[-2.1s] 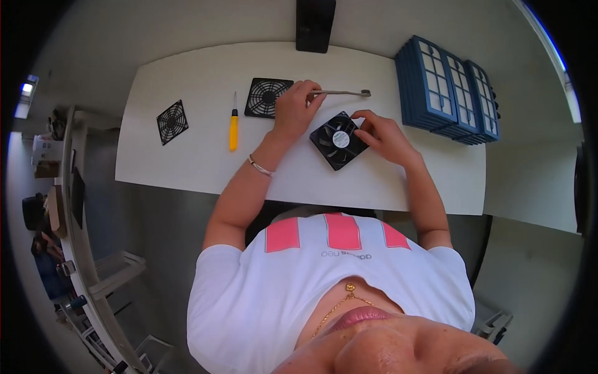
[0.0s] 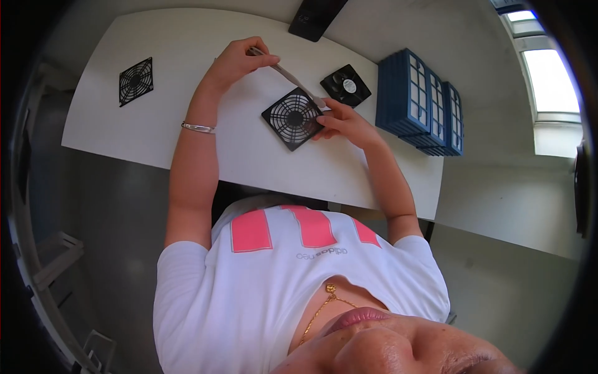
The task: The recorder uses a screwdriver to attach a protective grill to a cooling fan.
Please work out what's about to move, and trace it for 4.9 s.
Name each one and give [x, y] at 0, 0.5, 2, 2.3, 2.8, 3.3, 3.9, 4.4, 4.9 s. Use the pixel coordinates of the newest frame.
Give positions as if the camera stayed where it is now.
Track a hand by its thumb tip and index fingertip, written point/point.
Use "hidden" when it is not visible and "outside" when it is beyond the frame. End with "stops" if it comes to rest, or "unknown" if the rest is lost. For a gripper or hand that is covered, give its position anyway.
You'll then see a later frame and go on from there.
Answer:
gray cleaning brush: [288, 77] [291, 78] [283, 74] [284, 74] [268, 66] [291, 78] [268, 65] [285, 75] [278, 72]
thick black fan grill: [295, 119] [293, 120] [294, 119] [296, 118] [295, 112] [298, 108] [299, 105] [301, 105] [303, 102]
left hand: [281, 59]/[268, 61] [283, 58]/[276, 62] [275, 50]/[268, 56] [274, 49]/[268, 55] [263, 45]/[256, 52] [277, 52]/[270, 57] [261, 43]/[254, 50] [272, 51]/[266, 57] [268, 50]/[261, 56]

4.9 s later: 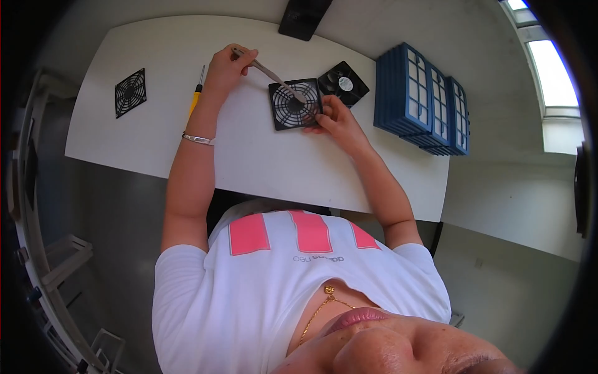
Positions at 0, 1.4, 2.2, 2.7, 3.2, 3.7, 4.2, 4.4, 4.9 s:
thick black fan grill: [296, 104] [298, 117] [299, 112] [298, 112] [301, 108] stops

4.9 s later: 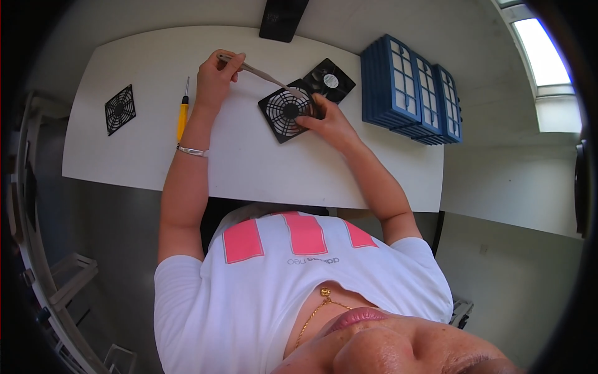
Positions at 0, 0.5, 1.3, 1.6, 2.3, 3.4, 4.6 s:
gray cleaning brush: [261, 74] [269, 78] [243, 78] [257, 72] [245, 78] [261, 95] [243, 71]
left hand: [245, 56]/[241, 62] [249, 57]/[245, 63] [227, 56]/[223, 64] [237, 54]/[235, 61] [230, 56]/[225, 65] [253, 66]/[245, 75] [230, 49]/[224, 58]
right hand: [296, 121]/[300, 108] [296, 121]/[300, 110] [299, 114]/[304, 105] [298, 116]/[303, 106] [300, 114]/[303, 103] [302, 113]/[306, 99] [302, 110]/[307, 95]

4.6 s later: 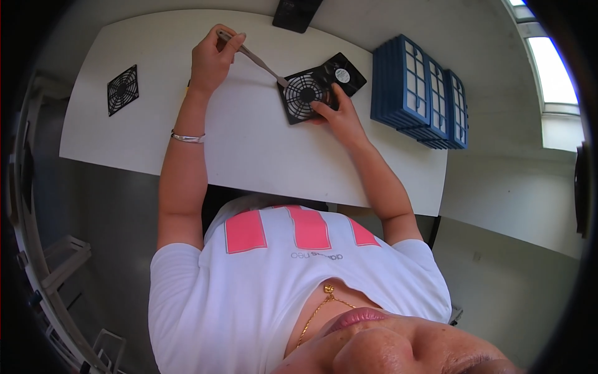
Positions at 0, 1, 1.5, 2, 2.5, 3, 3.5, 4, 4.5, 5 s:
gray cleaning brush: [254, 58] [269, 77] [262, 66] [263, 70] [289, 89] [279, 80] [276, 76] [267, 70] [278, 78] [288, 88]
thick black fan grill: [307, 94] [311, 90] [316, 96] [315, 94] [314, 94] [314, 94] [316, 95] [314, 95] [314, 100] [314, 105]
left hand: [243, 34]/[235, 43] [262, 47]/[253, 56] [256, 41]/[247, 49] [255, 43]/[247, 51] [283, 62]/[274, 68] [273, 53]/[266, 58] [267, 49]/[262, 53] [262, 46]/[257, 52] [272, 53]/[269, 56] [284, 61]/[280, 64]
right hand: [312, 102]/[317, 88] [315, 101]/[323, 89] [315, 101]/[314, 94] [319, 97]/[313, 97] [318, 94]/[315, 95] [318, 95]/[313, 94] [325, 88]/[318, 87] [322, 89]/[316, 90] [323, 91]/[317, 94] [323, 94]/[317, 98]

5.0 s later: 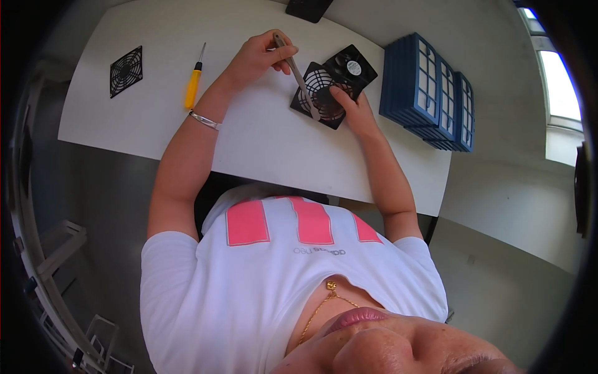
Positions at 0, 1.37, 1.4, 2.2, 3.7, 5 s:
gray cleaning brush: [297, 76] [277, 48] [279, 48] [272, 105] [272, 115] [272, 86]
thick black fan grill: [322, 95] [321, 91] [321, 93] outside [198, 23] [198, 23]
thin black fan grill: [126, 71] [126, 71] [126, 71] [126, 71] [128, 65] [349, 67]
left hand: [294, 48]/[289, 51] [263, 21]/[260, 23] [264, 21]/[262, 25] [309, 67]/[302, 73] [293, 66]/[289, 67] [269, 55]/[269, 47]
right hand: [332, 85]/[325, 89] [328, 86]/[322, 88] [328, 86]/[322, 89] [257, 2]/outside [149, 74]/[136, 46] [343, 81]/[353, 43]

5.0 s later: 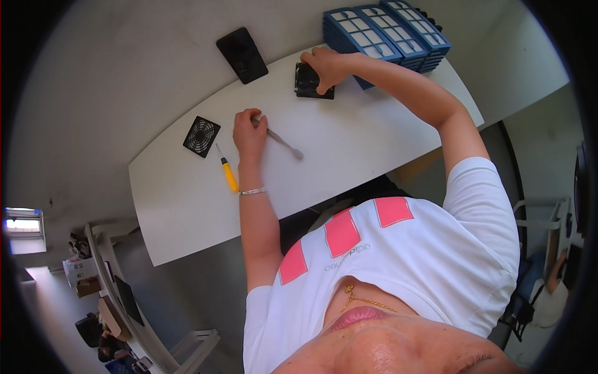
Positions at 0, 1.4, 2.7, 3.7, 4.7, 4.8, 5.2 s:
gray cleaning brush: [278, 138] [281, 139] [282, 154] stops
thin black fan grill: [314, 80] [305, 126] [306, 126] [309, 124] [299, 116] stops
black cooling fan: [315, 84] [304, 129] [305, 127] [309, 125] [302, 117] stops
left hand: [263, 118]/[258, 113] [255, 118]/[254, 113] [294, 141]/[282, 109] [295, 157]/[283, 113] [281, 151]/[267, 110] stops
right hand: [322, 92]/[304, 60] [328, 140]/[299, 105] [320, 144]/[299, 108] [335, 141]/[304, 100] [317, 131]/[292, 89] stops

